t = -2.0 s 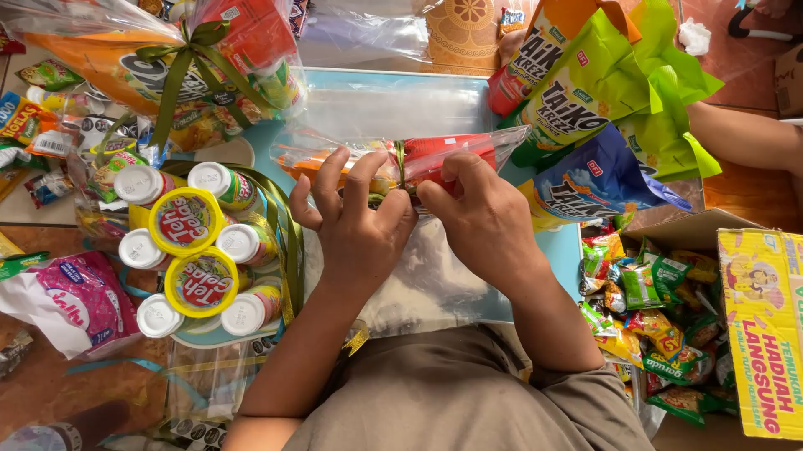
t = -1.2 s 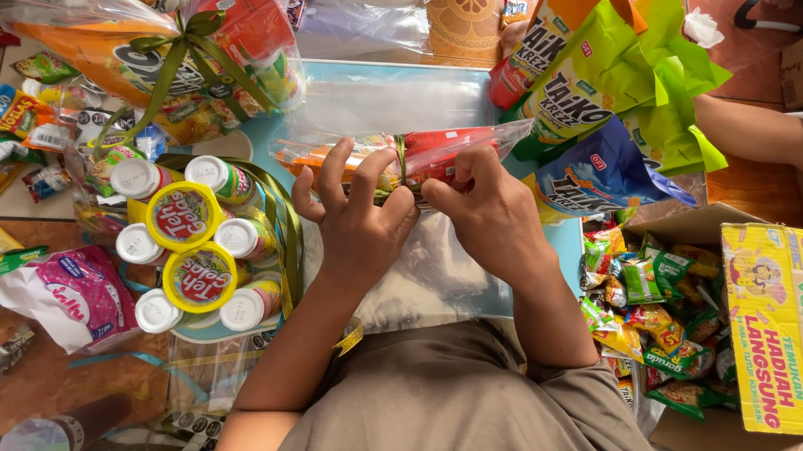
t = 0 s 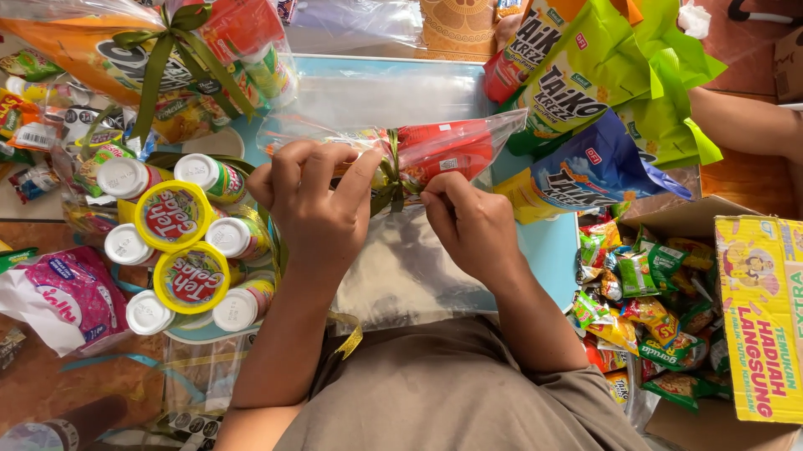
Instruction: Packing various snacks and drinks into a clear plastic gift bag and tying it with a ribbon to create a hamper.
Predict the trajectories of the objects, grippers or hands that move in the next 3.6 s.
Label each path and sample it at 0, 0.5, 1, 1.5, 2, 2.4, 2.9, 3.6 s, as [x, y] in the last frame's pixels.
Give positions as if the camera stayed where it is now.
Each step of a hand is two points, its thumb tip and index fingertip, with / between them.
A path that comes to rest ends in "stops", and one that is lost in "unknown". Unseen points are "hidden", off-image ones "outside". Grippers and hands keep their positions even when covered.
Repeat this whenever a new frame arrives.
left hand: [365, 144]/[381, 155] [366, 175]/[363, 193] [390, 189]/[373, 194] [379, 179]/[371, 189] [387, 173]/[370, 179] [390, 183]/[369, 188] [401, 172]/[387, 175] [388, 159]/[388, 172]
right hand: [423, 192]/[429, 192] [382, 226]/[396, 212] [397, 205]/[391, 205] [386, 197]/[389, 202] [392, 197]/[375, 200] [417, 199]/[411, 197] [410, 208]/[400, 209] [416, 212]/[404, 219]

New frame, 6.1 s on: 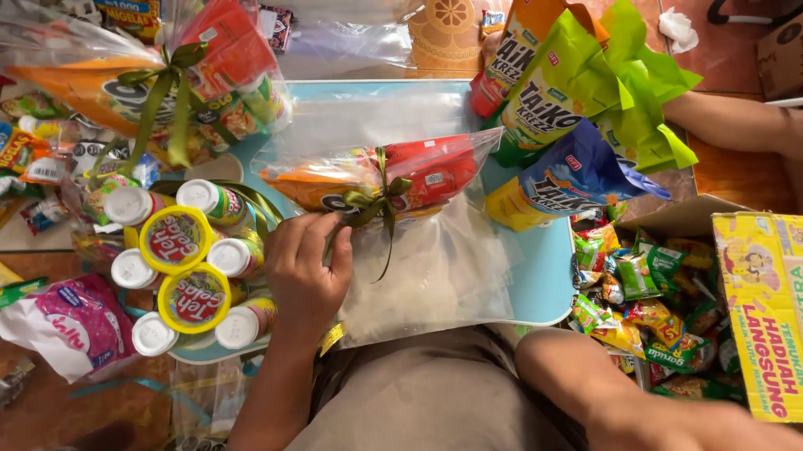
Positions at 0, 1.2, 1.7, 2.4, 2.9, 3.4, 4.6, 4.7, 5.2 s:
olive green ribbon: [380, 200] [386, 196] [391, 191] [395, 184] [394, 184] [393, 183] [395, 186] [390, 186] [388, 192]
left hand: [352, 227]/[341, 211] [375, 223]/[361, 225] [388, 204]/[378, 187] [380, 176]/[389, 181] [381, 177]/[385, 184] [384, 178]/[385, 187] [383, 185]/[384, 187] [376, 197]/[377, 181] [352, 189]/[352, 183]

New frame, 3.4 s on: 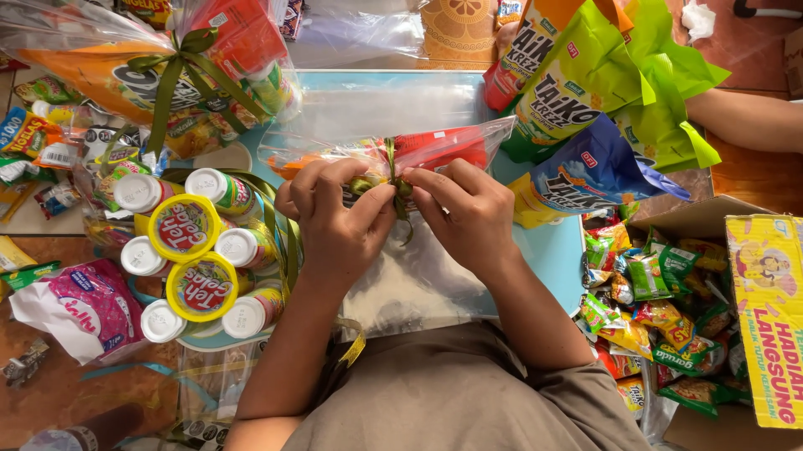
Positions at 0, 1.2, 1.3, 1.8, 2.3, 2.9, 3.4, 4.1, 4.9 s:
left hand: [389, 180]/[389, 189] [387, 187]/[388, 189] [380, 200]/[381, 184] [356, 191]/[356, 186] [376, 178]/[379, 182] [379, 170]/[370, 174] [392, 184]/[378, 182] [398, 200]/[386, 213] [395, 202]/[392, 192]
right hand: [416, 179]/[406, 176] [432, 177]/[420, 171] [440, 182]/[426, 172] [423, 192]/[407, 168] [413, 194]/[397, 173] [400, 210]/[404, 199] [397, 203]/[385, 176] [401, 183]/[401, 178] [426, 181]/[401, 171]

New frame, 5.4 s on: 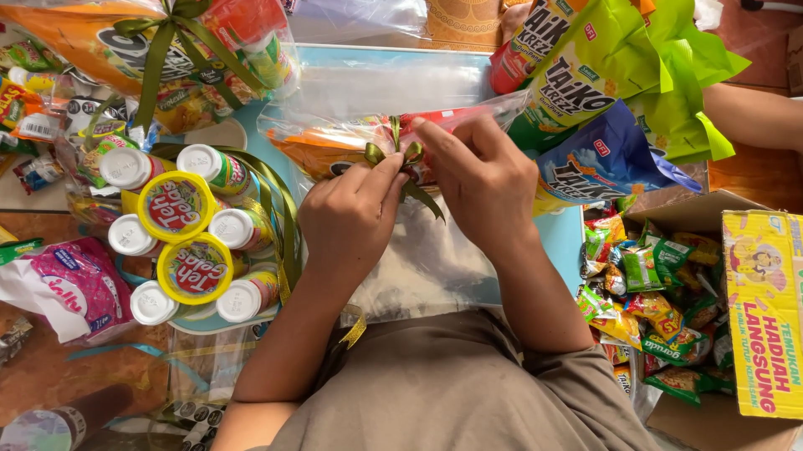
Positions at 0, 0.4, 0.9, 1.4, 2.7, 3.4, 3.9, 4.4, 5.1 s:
olive green ribbon: [401, 163] [414, 194] stops
left hand: [402, 170]/[398, 155] [370, 154]/[351, 120] [392, 129]/[378, 131] [379, 136]/[365, 143] [273, 133]/[257, 138] [408, 150]/[405, 140] [409, 157]/[409, 145] [412, 153]/[413, 134] [413, 155]/[415, 136]
right hand: [438, 139]/[418, 126] [414, 108]/[418, 103] [411, 122]/[414, 133] [417, 112]/[413, 123] [517, 93]/[511, 89] [423, 125]/[420, 124] [498, 97]/[489, 94] [517, 99]/[541, 45] [479, 115]/[471, 115]

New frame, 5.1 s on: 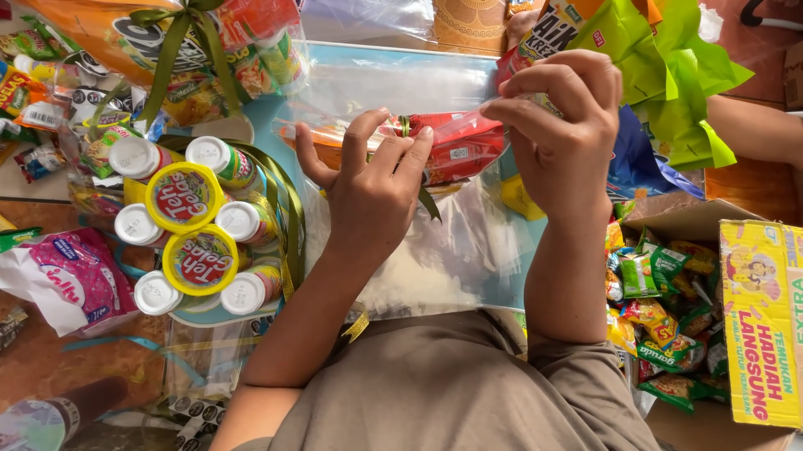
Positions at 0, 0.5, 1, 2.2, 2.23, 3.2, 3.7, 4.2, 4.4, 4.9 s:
left hand: [422, 149]/[425, 130] [418, 150]/[422, 132] [303, 141]/[295, 141] [303, 133]/[284, 76] [302, 133]/[280, 76] [290, 145]/[276, 130] [295, 147]/[296, 154] [300, 155]/[277, 128] [302, 160]/[270, 126] [297, 148]/[277, 125]
right hand: [491, 110]/[483, 110] [545, 87]/[543, 84] [391, 137]/[384, 129] [368, 141]/[360, 114] [369, 138]/[359, 113] [311, 122]/[295, 108] [305, 135]/[286, 130] [304, 144]/[281, 137] [349, 144]/[326, 126] [487, 165]/[468, 164]

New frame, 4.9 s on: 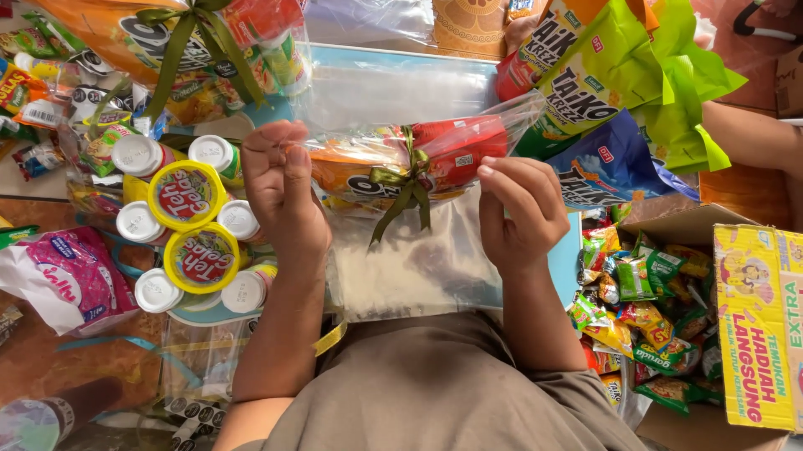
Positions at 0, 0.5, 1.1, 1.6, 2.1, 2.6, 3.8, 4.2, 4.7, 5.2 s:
olive green ribbon: [412, 178] [414, 178] [412, 177] [414, 174] [418, 172] [418, 171] [411, 178] [411, 176] [409, 170] [417, 161]
left hand: [303, 152]/[283, 128] [393, 194]/[397, 188] [378, 160]/[391, 167] [387, 177]/[406, 172] [426, 168]/[409, 175] [415, 164]/[409, 177] [393, 214]/[382, 208] [377, 208]/[370, 205] [354, 196]/[303, 154] [358, 210]/[321, 155]
right hand: [491, 169]/[473, 168] [446, 174]/[433, 167] [433, 177]/[441, 188] [452, 165]/[448, 166] [440, 156]/[429, 165] [444, 158]/[436, 170] [409, 225]/[407, 222] [446, 205]/[443, 209] [433, 204]/[472, 138] [481, 204]/[502, 138]

